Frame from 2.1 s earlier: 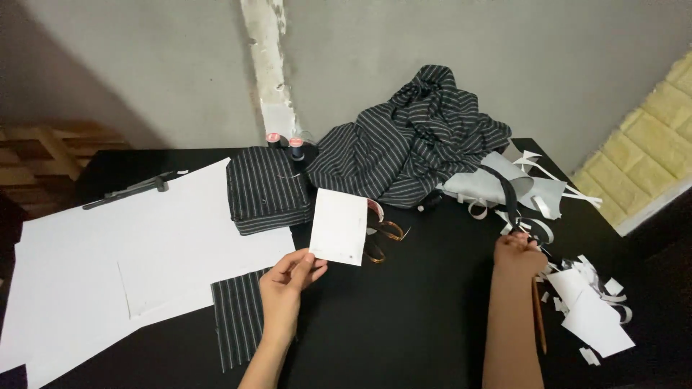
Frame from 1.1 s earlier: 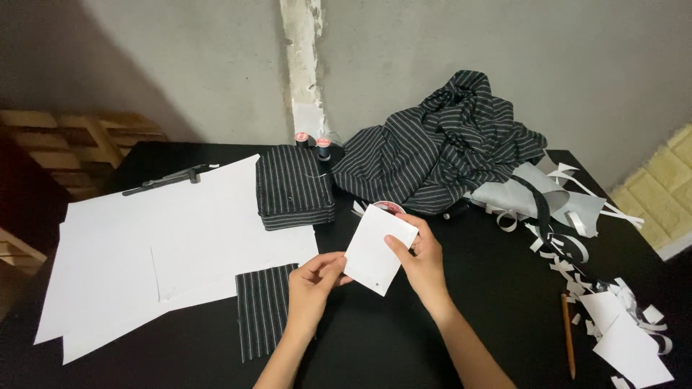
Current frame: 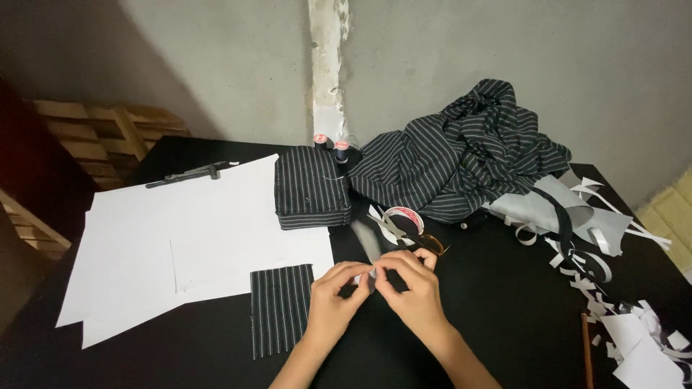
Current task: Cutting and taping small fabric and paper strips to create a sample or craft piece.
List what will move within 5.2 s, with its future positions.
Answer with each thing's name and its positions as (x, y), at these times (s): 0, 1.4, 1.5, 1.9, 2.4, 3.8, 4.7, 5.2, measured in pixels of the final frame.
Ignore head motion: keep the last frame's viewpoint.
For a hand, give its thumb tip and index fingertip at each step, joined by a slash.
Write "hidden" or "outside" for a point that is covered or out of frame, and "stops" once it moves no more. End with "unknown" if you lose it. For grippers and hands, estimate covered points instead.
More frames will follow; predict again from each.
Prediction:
small white paper rectangle: (367, 249) (390, 256) (393, 257) (381, 271) (377, 271) (385, 253) (373, 258) (376, 267)
left hand: (369, 277)/(375, 271) (356, 264)/(364, 258) (360, 266)/(366, 257) (362, 265)/(365, 256) (366, 271)/(373, 266) (375, 281)/(380, 269) (348, 257)/(356, 252) (347, 264)/(354, 260)
right hand: (378, 266)/(375, 270) (415, 243)/(411, 234) (418, 243)/(414, 235) (403, 253)/(399, 245) (375, 266)/(376, 256) (386, 267)/(382, 266) (673, 328)/(652, 310) (533, 215)/(524, 211)

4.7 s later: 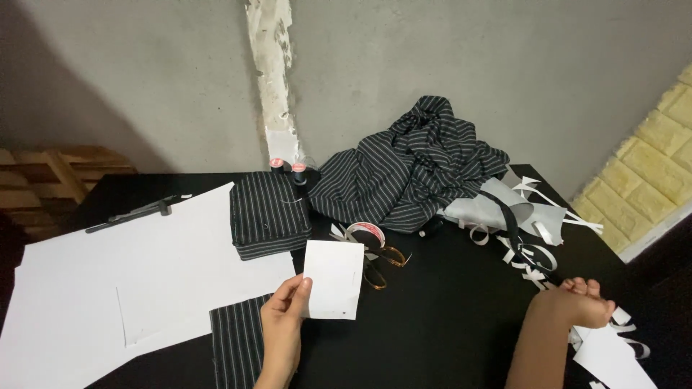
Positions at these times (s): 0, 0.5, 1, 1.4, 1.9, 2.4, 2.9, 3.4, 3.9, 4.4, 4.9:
small white paper rectangle: (333, 280) (337, 285) (361, 257) (345, 274) (321, 329) (322, 328) (322, 332) (319, 333) (347, 351) (345, 347) (342, 340)
small pinstriped fabric piece: (240, 346) (240, 346) (240, 346) (264, 355) (327, 379) (331, 375) (331, 376) (331, 378) outside (358, 385) (358, 378)
left hand: (307, 283)/(315, 276) (308, 290)/(316, 284) (305, 316)/(289, 286) (241, 328)/(237, 325) (297, 290)/(298, 288) (289, 287)/(314, 282) (302, 291)/(307, 278) (308, 299)/(302, 280) (316, 312)/(289, 286) (349, 365)/(343, 338) (324, 355)/(325, 318)
right hand: (610, 307)/(590, 293) (476, 219)/(469, 216) (390, 258)/(391, 267) (372, 271)/(372, 281) (350, 306)/(344, 313) (346, 306)/(341, 310) (344, 310)/(340, 314) (345, 306)/(342, 277) (359, 314)/(356, 279) (355, 314)/(347, 291) (354, 311)/(346, 289)

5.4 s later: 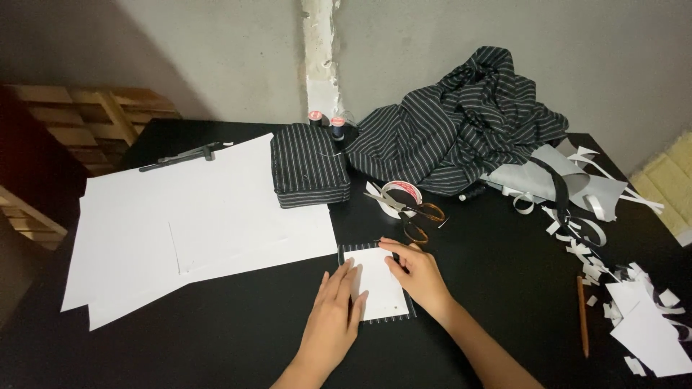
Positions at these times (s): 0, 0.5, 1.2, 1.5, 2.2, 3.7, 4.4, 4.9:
scissors with amber handles: (403, 210) (403, 210) (391, 202) stops
left hand: (364, 295)/(357, 267) (369, 300)/(367, 277) stops
right hand: (388, 261)/(380, 243) (387, 261)/(380, 245) (384, 244)/(368, 231) (396, 231)/(387, 212) (377, 242)/(355, 228) (358, 248)/(345, 222) (367, 250)/(363, 216) (373, 253)/(367, 215)

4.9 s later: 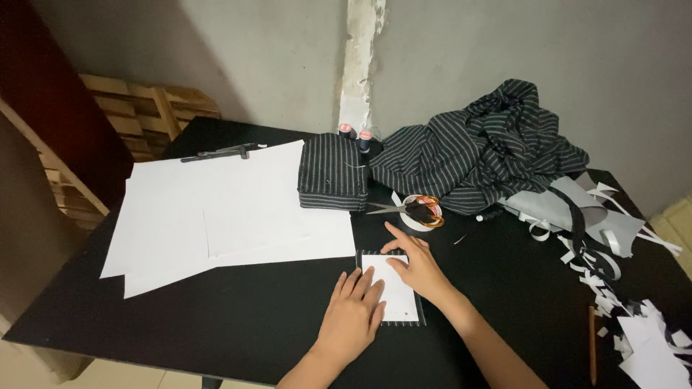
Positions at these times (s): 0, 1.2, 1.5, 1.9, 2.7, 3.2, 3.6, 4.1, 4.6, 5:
right hand: (388, 260)/(386, 223) (385, 267)/(378, 248) (368, 259)/(371, 262) (367, 258)/(371, 262) (366, 264)/(365, 263) (371, 255)/(369, 257) (366, 264)/(365, 263) (370, 259)/(374, 263) (378, 254)/(378, 254) (366, 258)/(365, 259)

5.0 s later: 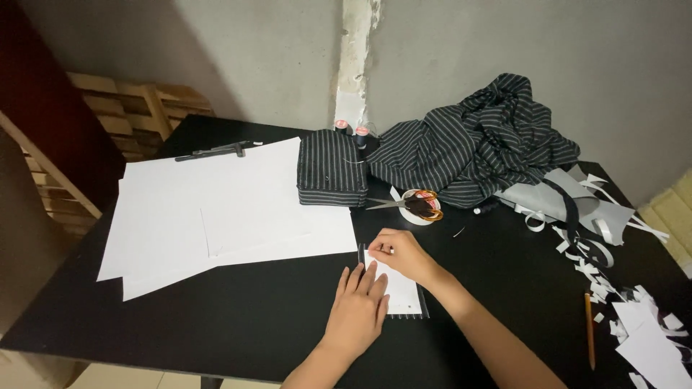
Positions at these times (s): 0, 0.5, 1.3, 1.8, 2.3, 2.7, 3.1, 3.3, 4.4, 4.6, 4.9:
white tape backing strip: (369, 256) (370, 255) (627, 279) hidden hidden hidden hidden hidden hidden hidden hidden
right hand: (369, 252)/(368, 254) (380, 251)/(378, 254) (640, 273)/(636, 279) (436, 246)/(429, 238) (399, 271)/(392, 263) (395, 273)/(391, 265) (403, 241)/(386, 231) (402, 254)/(382, 246) (402, 245)/(380, 230) (372, 257)/(364, 234) (410, 240)/(396, 226)

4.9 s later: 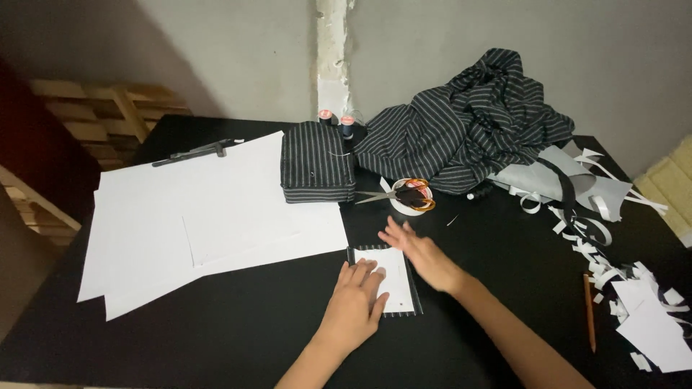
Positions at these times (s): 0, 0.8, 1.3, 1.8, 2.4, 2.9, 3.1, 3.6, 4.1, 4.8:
small white paper rectangle: (385, 281) (385, 281) (387, 279) (377, 287) (404, 288) (407, 296) (409, 290) (405, 296) stops
small pinstriped fabric piece: (400, 314) (400, 314) (400, 311) (382, 318) (417, 312) (383, 271) (384, 266) (376, 282) (397, 264) (397, 264)
left hand: (385, 295)/(385, 275) (385, 296)/(386, 275) (386, 291)/(388, 278) (342, 268)/(355, 262) (387, 305)/(397, 292) (439, 354)/(423, 303) (435, 351)/(421, 299) (448, 358)/(424, 307) (447, 365)/(422, 314) (452, 375)/(427, 316)
right hand: (401, 233)/(386, 219) (402, 257)/(392, 230) (398, 269)/(402, 253) (381, 283)/(399, 252) (435, 252)/(443, 225) (416, 258)/(425, 218) (407, 257)/(421, 219) (398, 258)/(425, 209) (398, 263)/(427, 215) (413, 255)/(394, 251)

